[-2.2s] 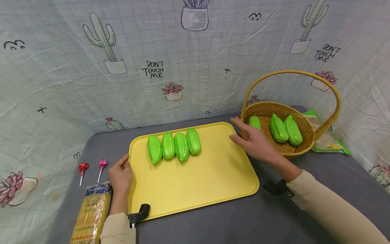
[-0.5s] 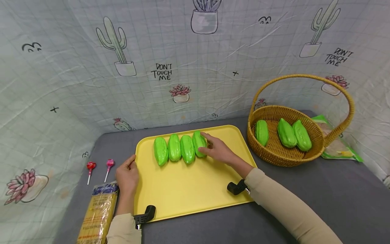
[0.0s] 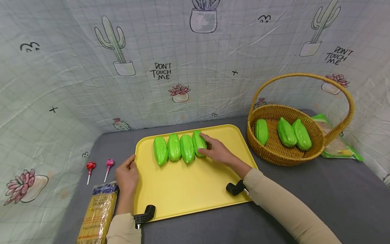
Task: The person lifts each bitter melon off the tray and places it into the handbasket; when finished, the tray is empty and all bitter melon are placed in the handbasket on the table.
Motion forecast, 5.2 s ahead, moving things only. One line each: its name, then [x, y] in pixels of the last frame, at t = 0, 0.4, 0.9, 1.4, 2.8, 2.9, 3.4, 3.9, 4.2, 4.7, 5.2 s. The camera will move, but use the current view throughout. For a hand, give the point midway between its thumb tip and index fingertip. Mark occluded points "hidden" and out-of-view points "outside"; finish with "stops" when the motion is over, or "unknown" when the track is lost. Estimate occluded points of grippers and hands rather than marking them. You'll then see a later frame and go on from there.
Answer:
green bitter melon: [199, 144] [199, 144] [202, 143] [203, 141] [243, 135] [248, 133] [266, 129] [276, 127] stops
right hand: [198, 141] [197, 141] [200, 140] [202, 139] [243, 133] [248, 133] [268, 127] [278, 124] [278, 125] [275, 126] [274, 126]

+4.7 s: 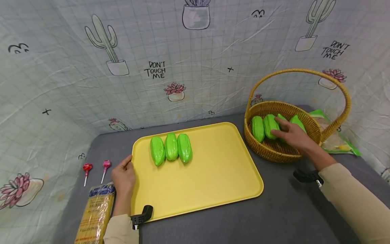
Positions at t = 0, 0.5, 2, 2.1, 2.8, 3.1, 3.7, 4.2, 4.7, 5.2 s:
right hand: [272, 123] [271, 123] [275, 121] [274, 121] [252, 123] [233, 128] [203, 139] [188, 145] [180, 148] [179, 149]

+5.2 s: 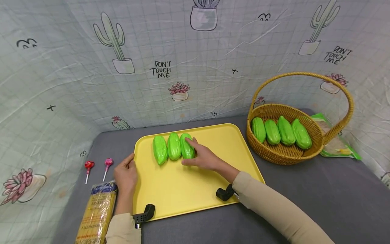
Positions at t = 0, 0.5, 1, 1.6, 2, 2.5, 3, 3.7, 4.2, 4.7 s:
green bitter melon: [187, 146] [187, 147] [188, 147] [190, 146] [195, 143] [210, 137] [241, 128] [279, 121] [294, 125] [297, 127]
right hand: [182, 149] [182, 149] [183, 149] [186, 148] [191, 146] [207, 139] [240, 132] [277, 124] [292, 125] [293, 127]

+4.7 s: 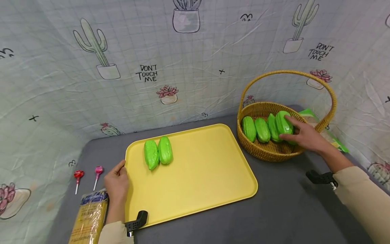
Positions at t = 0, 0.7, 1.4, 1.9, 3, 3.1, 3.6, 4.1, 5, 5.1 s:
right hand: [281, 124] [282, 122] [277, 118] [259, 123] [211, 137] [206, 138] [188, 144] [169, 150] [159, 151] [159, 151]

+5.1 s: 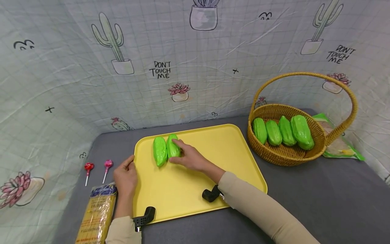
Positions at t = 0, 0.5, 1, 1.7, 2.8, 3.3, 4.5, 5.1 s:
green bitter melon: [174, 146] [173, 146] [174, 147] [177, 146] [192, 143] [206, 141] [258, 133] [279, 130]
right hand: [169, 149] [169, 149] [170, 148] [174, 147] [189, 146] [205, 144] [258, 137] [280, 131]

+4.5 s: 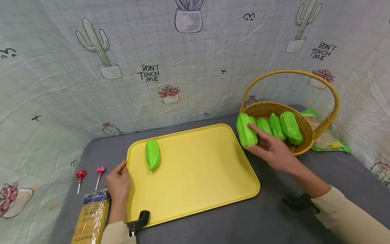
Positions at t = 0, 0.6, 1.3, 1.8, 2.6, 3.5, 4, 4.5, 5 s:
green bitter melon: [247, 131] [267, 127] [273, 127] stops
right hand: [247, 135] [269, 128] [273, 127] [272, 126] [273, 126] [274, 125] [264, 123] [243, 127] [209, 139]

